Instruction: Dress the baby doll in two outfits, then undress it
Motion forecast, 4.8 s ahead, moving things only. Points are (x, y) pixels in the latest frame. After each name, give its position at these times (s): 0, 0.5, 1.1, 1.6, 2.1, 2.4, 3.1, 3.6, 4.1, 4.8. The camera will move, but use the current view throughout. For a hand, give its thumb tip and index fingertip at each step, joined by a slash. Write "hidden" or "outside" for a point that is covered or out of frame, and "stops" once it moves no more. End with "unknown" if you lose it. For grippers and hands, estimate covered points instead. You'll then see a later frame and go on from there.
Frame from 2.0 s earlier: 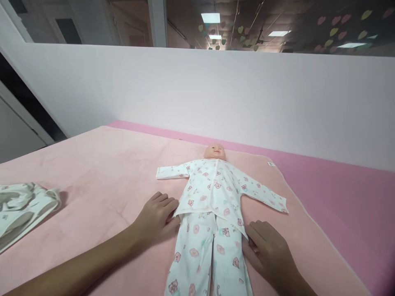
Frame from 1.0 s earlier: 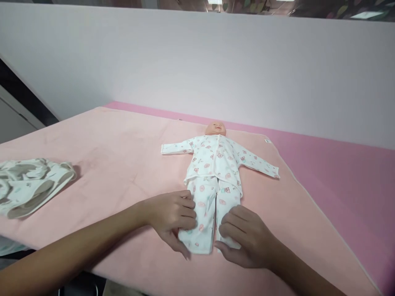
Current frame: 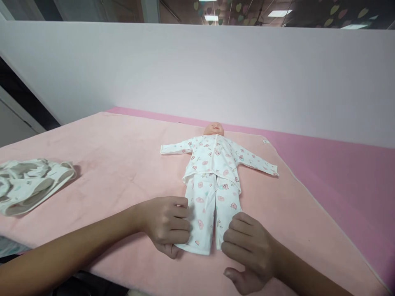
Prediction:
left hand: (185, 256)/(172, 239) (226, 253)/(215, 238) (225, 259)/(216, 248) (213, 245)/(215, 240) (215, 242)/(219, 234) (212, 148)/(207, 152) (214, 149)/(212, 153) (217, 150)/(213, 152) (219, 150)/(213, 152) (215, 148)/(214, 152)
right hand: (224, 259)/(231, 258) (245, 263)/(261, 256) (256, 259)/(274, 270) (243, 254)/(225, 235) (251, 249)/(230, 230) (236, 164)/(235, 166) (214, 151)/(217, 154) stops

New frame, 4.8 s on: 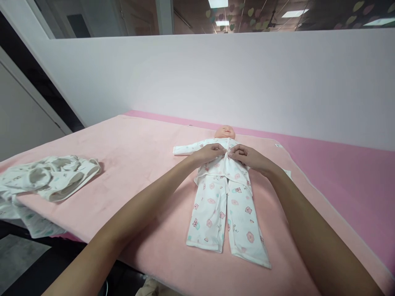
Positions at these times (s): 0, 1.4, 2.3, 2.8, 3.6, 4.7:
right hand: (228, 154)/(231, 156) (224, 156)/(230, 154) (227, 155)/(230, 155) (226, 156)/(229, 155) (228, 157)/(228, 155) (232, 146)/(232, 149)

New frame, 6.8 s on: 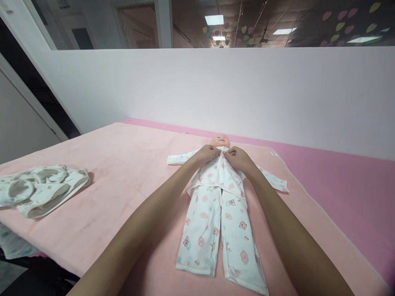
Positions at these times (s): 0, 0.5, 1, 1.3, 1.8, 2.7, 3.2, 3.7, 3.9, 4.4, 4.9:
right hand: (224, 153)/(227, 156) (225, 153)/(228, 154) (226, 150)/(227, 151) (221, 147)/(225, 150) (222, 147)/(225, 152) (223, 147)/(226, 152) (225, 148)/(226, 151) (227, 146)/(228, 148) (228, 145)/(229, 148) (226, 143)/(226, 148) (224, 149)/(224, 150)

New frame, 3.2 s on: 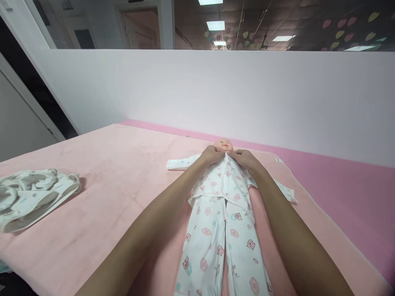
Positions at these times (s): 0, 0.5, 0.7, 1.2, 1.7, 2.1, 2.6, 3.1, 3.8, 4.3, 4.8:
white baby shirt with pink print: (224, 178) (224, 178) (224, 178) (224, 178) (224, 181) (229, 193) (232, 193) (236, 185) (238, 186) (232, 171) (223, 171)
left hand: (225, 156)/(220, 157) (225, 154)/(218, 156) (225, 154)/(218, 156) (226, 152)/(219, 156) (223, 155)/(223, 155) (212, 203)/(212, 171) (210, 188)/(216, 178) (171, 167)/(168, 164) (177, 167)/(179, 162) (205, 167)/(208, 153) (210, 162)/(210, 153)
right hand: (228, 153)/(229, 157) (230, 151)/(232, 154) (231, 150)/(233, 154) (229, 148)/(230, 154) (228, 156)/(227, 156) (230, 207)/(232, 178) (238, 199)/(230, 176) (288, 190)/(284, 196) (277, 191)/(275, 185) (252, 180)/(249, 168) (248, 175)/(247, 162)

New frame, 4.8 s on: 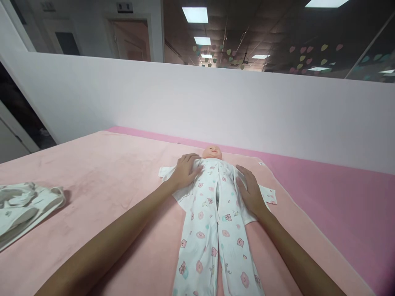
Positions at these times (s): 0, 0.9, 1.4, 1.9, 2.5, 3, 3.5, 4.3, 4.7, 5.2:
white baby pants with pink print: (217, 224) (219, 239) (218, 247) (220, 256) (222, 262) (224, 267) (226, 283) outside outside outside
white baby shirt with pink print: (214, 175) (284, 238) stops
left hand: (202, 167)/(202, 159) (211, 184)/(201, 177) (212, 200)/(203, 182) unknown
right hand: (236, 178)/(235, 166) (223, 183)/(227, 183) (223, 202)/(226, 194) (227, 224)/(231, 202) (236, 250)/(232, 207) (233, 257)/(233, 215) outside/(243, 240) outside/(240, 244) outside outside

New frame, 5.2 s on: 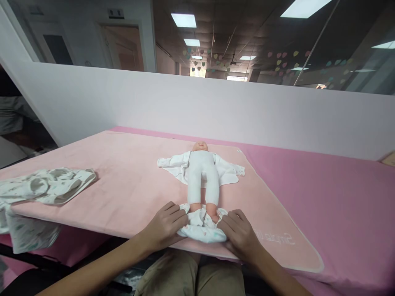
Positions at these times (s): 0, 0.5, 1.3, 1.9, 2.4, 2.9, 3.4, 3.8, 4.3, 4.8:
baby doll: (202, 171) (202, 171) (202, 171) (202, 171) (202, 171) (202, 171) (202, 171) (202, 171) (195, 163) (195, 165)
white baby pants with pink print: (202, 227) (200, 256) (214, 184) (201, 185) (195, 167) (156, 141) (122, 149) (93, 155) stops
white baby shirt with pink print: (223, 170) (223, 170) (223, 170) (223, 170) (223, 170) (223, 170) (223, 170) (185, 166) stops
left hand: (188, 226)/(185, 226) (191, 270)/(184, 257) (215, 152)/(206, 136) (211, 144)/(199, 138) (186, 124)/(177, 124) (125, 96)/(118, 99) unknown
right hand: (222, 226)/(218, 230) (217, 258)/(219, 262) (245, 153)/(244, 153) (226, 153)/(230, 157) (208, 129)/(220, 131) (180, 107)/(187, 108) (199, 160)/(201, 158) (197, 162)/(196, 156) (187, 161)/(186, 156) (186, 161)/(187, 154)

